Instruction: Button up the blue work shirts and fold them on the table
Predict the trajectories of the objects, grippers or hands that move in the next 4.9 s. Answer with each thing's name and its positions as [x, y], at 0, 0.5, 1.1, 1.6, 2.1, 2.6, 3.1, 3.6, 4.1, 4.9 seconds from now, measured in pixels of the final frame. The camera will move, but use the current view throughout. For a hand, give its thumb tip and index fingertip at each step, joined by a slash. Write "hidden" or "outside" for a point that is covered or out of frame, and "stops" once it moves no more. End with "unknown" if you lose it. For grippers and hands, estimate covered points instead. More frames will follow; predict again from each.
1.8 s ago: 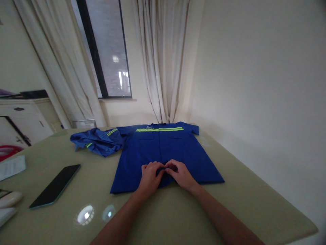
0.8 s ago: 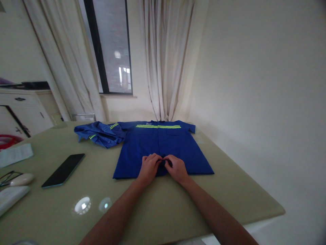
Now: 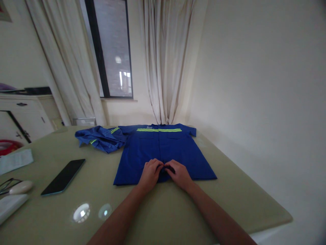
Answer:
left hand: [162, 165]/[164, 167] [162, 169]/[164, 170] [163, 169]/[164, 169] [162, 169]/[163, 169] [162, 169]/[164, 169] [160, 174]/[162, 174] [160, 172]/[161, 172] [160, 168]/[160, 173] [160, 162]/[162, 166] [157, 156]/[160, 157]
right hand: [166, 168]/[164, 167] [167, 168]/[164, 168] [167, 167]/[164, 168] [166, 170]/[165, 170] [166, 174]/[164, 162] [167, 174]/[162, 164] [167, 168]/[164, 167] [169, 162]/[169, 164] [169, 156]/[165, 154] [164, 158]/[162, 158]

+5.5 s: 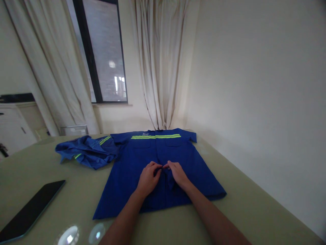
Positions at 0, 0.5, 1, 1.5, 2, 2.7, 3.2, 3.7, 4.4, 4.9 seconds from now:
blue work shirt with neon reflective stripes: [158, 163] [158, 163] [158, 163] [158, 163] [158, 164] [158, 165] [162, 180] [164, 179] [164, 183] [166, 193]
left hand: [160, 169]/[163, 168] [158, 169]/[159, 172] [157, 166]/[158, 168] [157, 165]/[158, 168] [156, 166]/[157, 169] [158, 170]/[158, 170] [164, 180]/[165, 181] [161, 164]/[162, 166] [166, 172]/[168, 168] [164, 172]/[165, 174]
right hand: [166, 161]/[162, 169] [161, 173]/[161, 170] [162, 171]/[160, 169] [161, 168]/[161, 168] [160, 169]/[159, 171] [165, 170]/[160, 164] [165, 168]/[164, 166] [165, 166]/[164, 168] [171, 166]/[168, 165] [165, 166]/[165, 167]

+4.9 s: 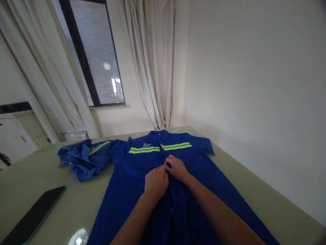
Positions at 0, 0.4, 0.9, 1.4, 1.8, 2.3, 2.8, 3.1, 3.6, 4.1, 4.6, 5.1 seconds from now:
left hand: [164, 171]/[166, 173] [162, 164]/[162, 164] [161, 163]/[164, 164] [161, 165]/[164, 165] [166, 177]/[167, 168] [158, 157]/[159, 159] [160, 157]/[160, 158] [159, 156]/[160, 158] [160, 160]/[163, 156] [160, 160]/[164, 157] [161, 153]/[162, 157] [161, 150]/[162, 150]
right hand: [165, 164]/[165, 165] [165, 164]/[164, 165] [165, 164]/[165, 166] [168, 161]/[165, 157] [165, 159]/[164, 158] [162, 158]/[162, 159] [162, 157]/[161, 158] [163, 156]/[162, 157] [166, 157]/[164, 156] [164, 149]/[162, 147] stops

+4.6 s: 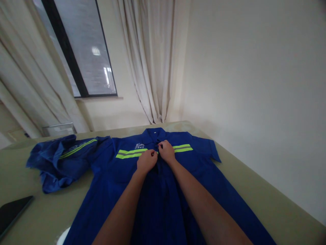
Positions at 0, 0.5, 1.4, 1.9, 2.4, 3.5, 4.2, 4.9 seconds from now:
left hand: [155, 153]/[157, 156] [155, 149]/[156, 149] [150, 147]/[150, 147] [152, 147]/[153, 147] [152, 148]/[151, 148] [150, 148]/[151, 148] [151, 150]/[155, 147] [164, 208]/[171, 183]
right hand: [160, 145]/[157, 146] [160, 147]/[155, 147] [152, 150]/[151, 149] [154, 147]/[154, 149] [154, 148]/[152, 148] [152, 150]/[151, 150] [157, 146]/[157, 146] [166, 144]/[166, 135]

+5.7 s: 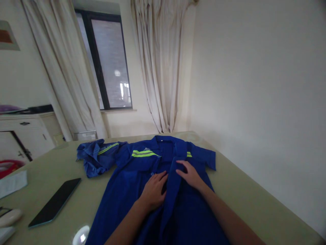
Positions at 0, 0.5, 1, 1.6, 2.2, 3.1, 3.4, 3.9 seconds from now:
blue work shirt with neon reflective stripes: [163, 191] [152, 179] [119, 156] [120, 157] [120, 157] [120, 157] [121, 154] [166, 186]
left hand: [167, 187]/[169, 173] [150, 152]/[152, 149] [115, 163]/[116, 148] [160, 184]/[165, 174] [160, 184]/[165, 174] [158, 180]/[161, 172] [127, 168]/[124, 155] [153, 215]/[164, 185]
right hand: [180, 168]/[178, 161] [191, 161]/[188, 159] [185, 167]/[181, 165] [161, 184]/[156, 169] [161, 180]/[156, 170] [161, 181]/[157, 170] [162, 181]/[157, 172] [180, 153]/[174, 153]

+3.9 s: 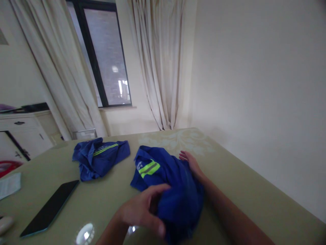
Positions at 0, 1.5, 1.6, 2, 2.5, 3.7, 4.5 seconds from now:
blue work shirt with neon reflective stripes: [171, 187] [195, 200] [193, 196] [187, 206] [162, 166] [158, 158] [166, 184]
left hand: [159, 223]/[169, 186] [159, 189]/[162, 179] [165, 186]/[162, 169] [167, 192]/[165, 175] [124, 139]/[124, 125] [140, 157]/[149, 153] [159, 165]/[166, 176]

